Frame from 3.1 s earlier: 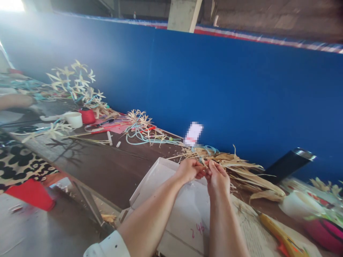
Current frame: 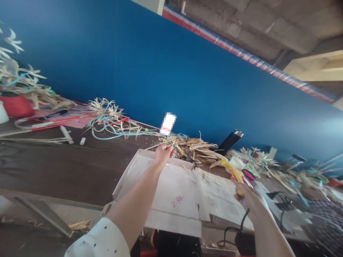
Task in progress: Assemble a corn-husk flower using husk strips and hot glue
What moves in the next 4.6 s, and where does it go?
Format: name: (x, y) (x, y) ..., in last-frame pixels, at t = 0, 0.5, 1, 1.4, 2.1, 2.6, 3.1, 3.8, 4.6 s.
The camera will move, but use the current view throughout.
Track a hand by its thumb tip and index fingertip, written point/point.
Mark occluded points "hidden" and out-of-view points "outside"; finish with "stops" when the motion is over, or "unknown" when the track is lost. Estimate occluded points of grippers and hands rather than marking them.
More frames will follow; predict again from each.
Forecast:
corn-husk flower with light blue stem: (172, 146) (173, 146) (173, 146) (171, 144) (167, 142) stops
yellow hot glue gun: (234, 173) (225, 170) (230, 162) (208, 143) (193, 145) (190, 146) (187, 147) stops
left hand: (174, 146)/(174, 149) (175, 147)/(174, 149) (174, 147)/(174, 149) (171, 144)/(172, 146) (168, 142)/(169, 143) stops
right hand: (233, 181)/(235, 181) (225, 179)/(228, 178) (229, 168)/(225, 168) (201, 151)/(203, 150) (184, 151)/(185, 149) (184, 151)/(183, 151) (181, 151)/(183, 156) (180, 151)/(183, 160) (180, 151)/(183, 160)

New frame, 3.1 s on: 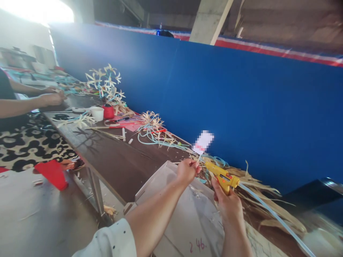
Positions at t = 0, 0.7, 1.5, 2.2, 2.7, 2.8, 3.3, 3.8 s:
right hand: (213, 178)/(215, 186) (212, 179)/(215, 192) (212, 179)/(214, 191) (214, 179)/(215, 190) (215, 179)/(216, 193) stops

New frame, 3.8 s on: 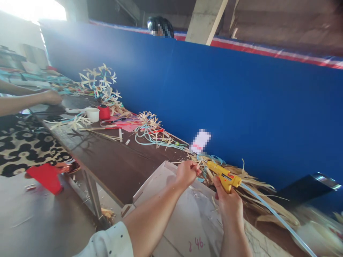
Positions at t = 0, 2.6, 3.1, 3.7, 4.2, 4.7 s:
corn-husk flower with light blue stem: (199, 163) (200, 167) (201, 168) (201, 166) (206, 172) (209, 176)
yellow hot glue gun: (225, 176) outside stops
left hand: (198, 165)/(200, 169) (200, 167)/(201, 169) (200, 168)/(201, 171) (199, 167)/(201, 170) (205, 172)/(205, 176) (206, 175)/(207, 179)
right hand: (215, 177)/(216, 191) (292, 240)/(296, 232) unknown

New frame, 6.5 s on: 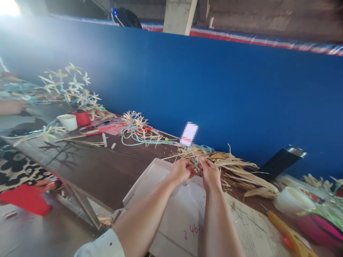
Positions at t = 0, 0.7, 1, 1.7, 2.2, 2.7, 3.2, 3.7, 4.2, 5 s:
left hand: (195, 166)/(195, 170) (193, 165)/(195, 170) (190, 163)/(192, 167) stops
right hand: (200, 157)/(199, 161) (201, 157)/(200, 158) (199, 157)/(200, 155) (192, 160)/(192, 158) (192, 159)/(195, 156) (193, 157)/(197, 155) (193, 158)/(197, 156) (195, 156)/(196, 156) (193, 158)/(197, 156) (194, 157)/(195, 159)

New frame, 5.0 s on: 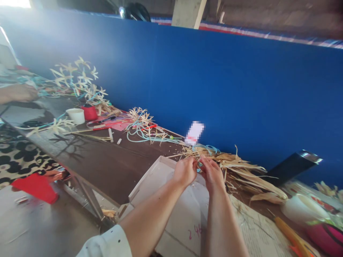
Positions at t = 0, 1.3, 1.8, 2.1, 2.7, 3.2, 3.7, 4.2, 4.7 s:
left hand: (196, 162)/(196, 165) (197, 163)/(197, 165) (196, 165)/(198, 161) (197, 159)/(197, 160) (198, 162)/(197, 163) (198, 160)/(196, 161) (201, 158)/(198, 160) (202, 156)/(198, 159) (198, 155)/(197, 158)

